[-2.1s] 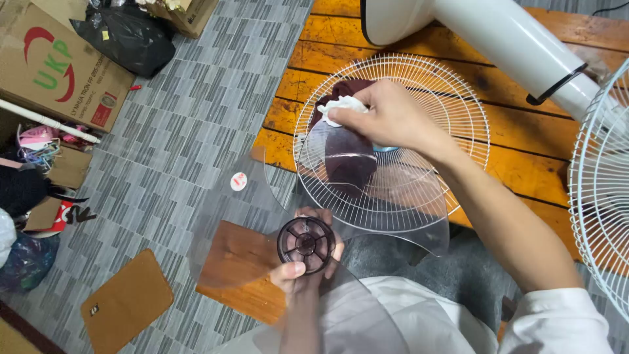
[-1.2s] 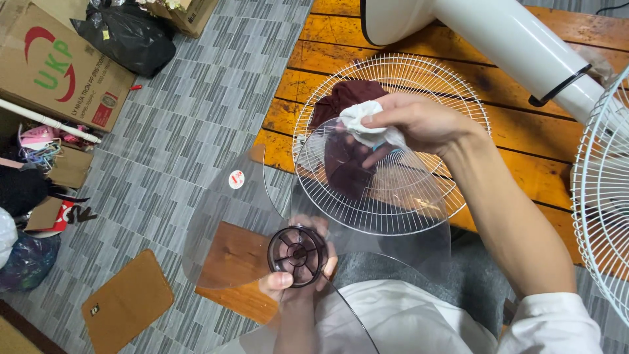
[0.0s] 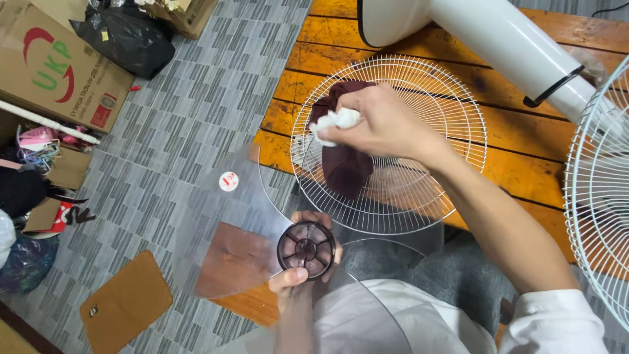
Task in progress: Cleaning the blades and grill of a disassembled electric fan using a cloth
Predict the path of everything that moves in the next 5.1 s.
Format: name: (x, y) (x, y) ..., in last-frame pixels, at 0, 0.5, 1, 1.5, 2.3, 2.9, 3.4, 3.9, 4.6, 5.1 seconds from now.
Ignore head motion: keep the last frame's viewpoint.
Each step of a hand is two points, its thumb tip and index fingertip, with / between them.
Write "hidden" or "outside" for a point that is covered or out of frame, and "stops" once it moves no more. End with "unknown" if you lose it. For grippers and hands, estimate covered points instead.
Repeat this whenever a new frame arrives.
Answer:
translucent three-blade fan propeller: (306, 249) (303, 240) (309, 232) (309, 227) (326, 218) (275, 222) (262, 230) (263, 195) (288, 177) (279, 176)
crumpled white wipe: (334, 124) (348, 125) (412, 100) (443, 126) (354, 185) (421, 112) (415, 140) stops
maroon cloth: (342, 148) (342, 148) (342, 148) (342, 148) (342, 148) (342, 148) (342, 133) (343, 149) (361, 148) (363, 158)
left hand: (299, 277)/(312, 218) (291, 263)/(312, 211) (299, 250)/(318, 204) (295, 243)/(319, 200) (325, 238)/(323, 189) (277, 238)/(268, 202) (245, 251)/(250, 210) (276, 195)/(237, 189) (309, 181)/(266, 164) (298, 170)/(255, 164)
right hand: (327, 135)/(345, 133) (340, 139)/(343, 126) (413, 69)/(397, 86) (438, 98)/(408, 99) (371, 192)/(365, 191) (434, 124)/(426, 110) (346, 170)/(347, 155) (363, 144)/(362, 138) (321, 208)/(317, 197) (347, 236)/(342, 230)

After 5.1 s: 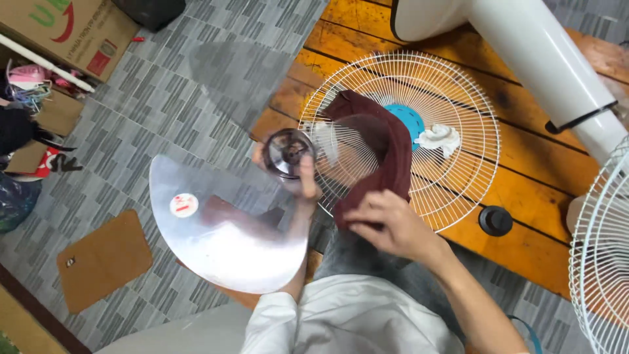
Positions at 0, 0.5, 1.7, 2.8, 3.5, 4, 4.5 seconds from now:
translucent three-blade fan propeller: (289, 153) (287, 151) (272, 159) (239, 194) (311, 180) (318, 164) (326, 167)
crumpled white wipe: (438, 139) (438, 139) (438, 139) hidden (479, 141) (363, 198) (368, 216)
maroon cloth: (385, 150) (383, 144) (391, 149) (387, 93) (390, 115) stops
left hand: (310, 151)/(264, 137) (311, 159)/(273, 137) (302, 159)/(265, 147) (255, 202)/(222, 180) (306, 188)/(302, 158) (316, 178)/(313, 157) (359, 194)/(318, 140)
right hand: (352, 228)/(348, 221) (370, 176)/(368, 166) (355, 189)/(350, 182) (389, 25)/(392, 7) (480, 147)/(483, 142) (361, 214)/(358, 208) (363, 236)/(362, 229)

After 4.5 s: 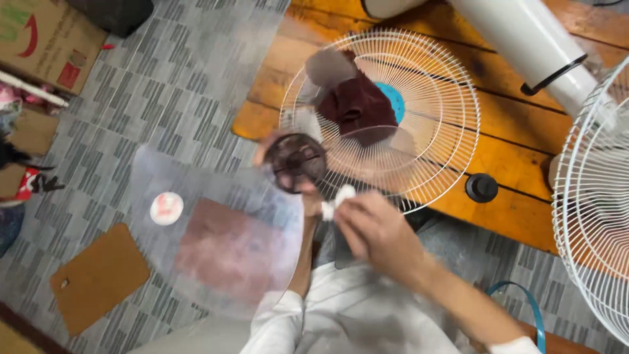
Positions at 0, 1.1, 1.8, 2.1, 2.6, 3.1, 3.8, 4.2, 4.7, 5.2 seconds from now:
translucent three-blade fan propeller: (296, 162) (299, 159) (287, 155) (249, 150) (264, 150) (298, 151) (298, 165) (256, 145) (274, 152) (262, 142)
crumpled white wipe: (337, 202) (344, 212) (356, 206) (348, 254) (334, 245) (330, 167) (339, 173) (381, 200) (357, 176) (315, 169)
left hand: (331, 184)/(286, 137) (312, 172)/(323, 156) (303, 179)/(300, 168) (272, 163)/(258, 143) (276, 167)/(269, 151) (301, 174)/(308, 164) (307, 176)/(295, 141) (264, 163)/(256, 129) (282, 177)/(263, 141) (278, 162)/(257, 131)
right hand: (335, 221)/(333, 215) (349, 224)/(346, 220) (359, 227)/(357, 217) (350, 273)/(349, 265) (344, 259)/(340, 255) (332, 196)/(322, 184) (351, 191)/(337, 178) (397, 218)/(393, 216) (379, 193)/(363, 178) (327, 183)/(321, 175)

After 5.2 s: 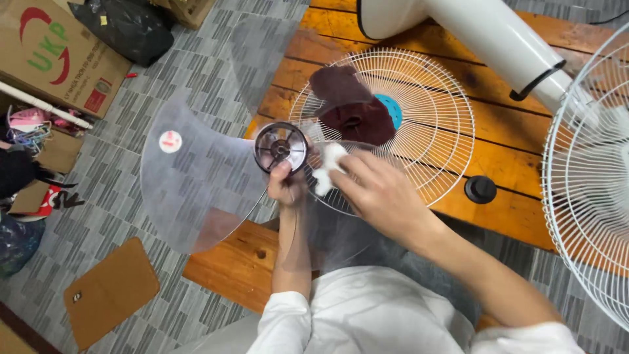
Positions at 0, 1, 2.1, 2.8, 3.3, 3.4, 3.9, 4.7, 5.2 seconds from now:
translucent three-blade fan propeller: (280, 148) (281, 139) (286, 142) (271, 148) (269, 148) (271, 147) (277, 158) (271, 161) (273, 162)
crumpled white wipe: (328, 167) (321, 166) (361, 152) (427, 185) (389, 194) (392, 193) (399, 194) (391, 185) (392, 193)
left hand: (293, 167)/(276, 139) (285, 156)/(274, 128) (286, 160)/(285, 123) (278, 163)/(270, 142) (268, 166)/(285, 138) (268, 166)/(287, 139) (285, 177)/(274, 146) (273, 174)/(277, 155) (275, 178)/(283, 161)
right hand: (339, 181)/(334, 174) (329, 181)/(326, 178) (375, 168)/(370, 155) (431, 193)/(430, 187) (405, 195)/(400, 175) (398, 198)/(401, 174) (405, 178)/(417, 166) (392, 190)/(392, 169) (393, 187)/(384, 176)

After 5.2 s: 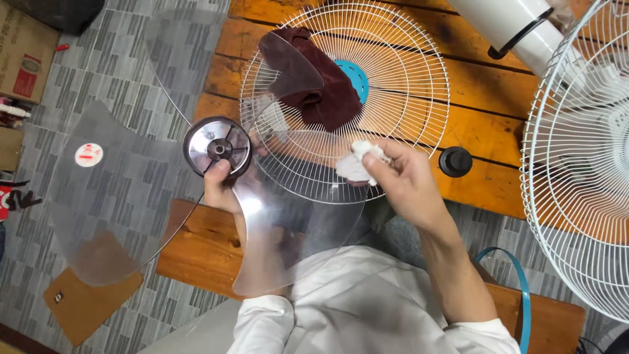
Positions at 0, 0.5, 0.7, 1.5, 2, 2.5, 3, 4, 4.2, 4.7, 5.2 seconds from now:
translucent three-blade fan propeller: (217, 148) (218, 149) (206, 149) (219, 153) (214, 152) (223, 147) (237, 151) (215, 155) (212, 158) (217, 154) (228, 153)
crumpled white wipe: (361, 163) (373, 150) (394, 139) (366, 157) (356, 154) (384, 150) (375, 158) (384, 47) (355, 49) (344, 64) (344, 64)
maroon cloth: (312, 81) (312, 81) (312, 81) (312, 81) (312, 81) (312, 81) (312, 81) (312, 81) (312, 81) (296, 71) (280, 88)
left hand: (224, 168)/(230, 145) (227, 165)/(224, 136) (207, 170)/(213, 135) (231, 174)/(208, 132) (214, 176)/(235, 133) (224, 166)/(241, 134) (253, 169)/(228, 133) (223, 168)/(229, 139) (218, 169)/(215, 137) (236, 154)/(214, 141) (236, 152)/(228, 138)
right hand: (361, 157)/(349, 144) (383, 137)/(370, 135) (412, 129)/(394, 121) (372, 149)/(361, 141) (371, 169)/(360, 130) (403, 153)/(390, 138) (373, 153)/(361, 154) (386, 51)/(382, 45) (365, 55)/(368, 35) (340, 102)/(354, 98) (334, 133)/(325, 125)

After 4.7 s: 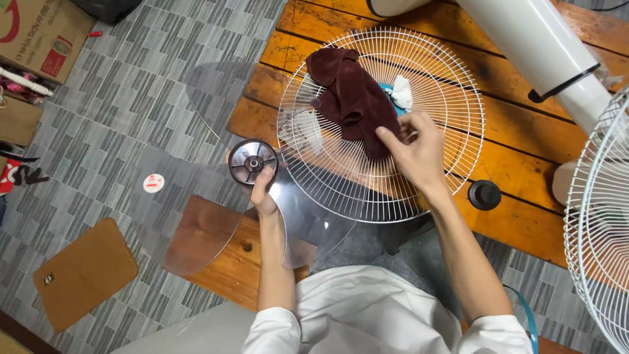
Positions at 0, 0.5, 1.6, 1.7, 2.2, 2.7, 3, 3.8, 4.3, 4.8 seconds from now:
translucent three-blade fan propeller: (253, 163) (260, 162) (273, 163) (278, 160) (286, 153) (281, 151) (246, 151) (272, 146) (263, 148) (284, 146)
maroon cloth: (355, 99) (339, 114) (348, 118) (348, 114) (351, 117) (355, 126) (374, 125) (369, 128) (377, 138) (378, 137)
left hand: (272, 166)/(251, 149) (269, 162)/(262, 148) (289, 173)/(280, 153) (294, 172)/(283, 150) (299, 159)/(296, 139) (296, 165)/(284, 134) (261, 166)/(253, 155) (291, 156)/(272, 130) (274, 160)/(263, 132) (301, 166)/(286, 130)
right hand: (380, 130)/(394, 129) (370, 159)/(362, 150) (363, 169)/(365, 171) (363, 156)/(373, 174) (362, 154)/(373, 172) (367, 170)/(371, 175) (412, 123)/(393, 131) (384, 153)/(388, 180) (406, 182)/(389, 154) (389, 186)/(384, 172)

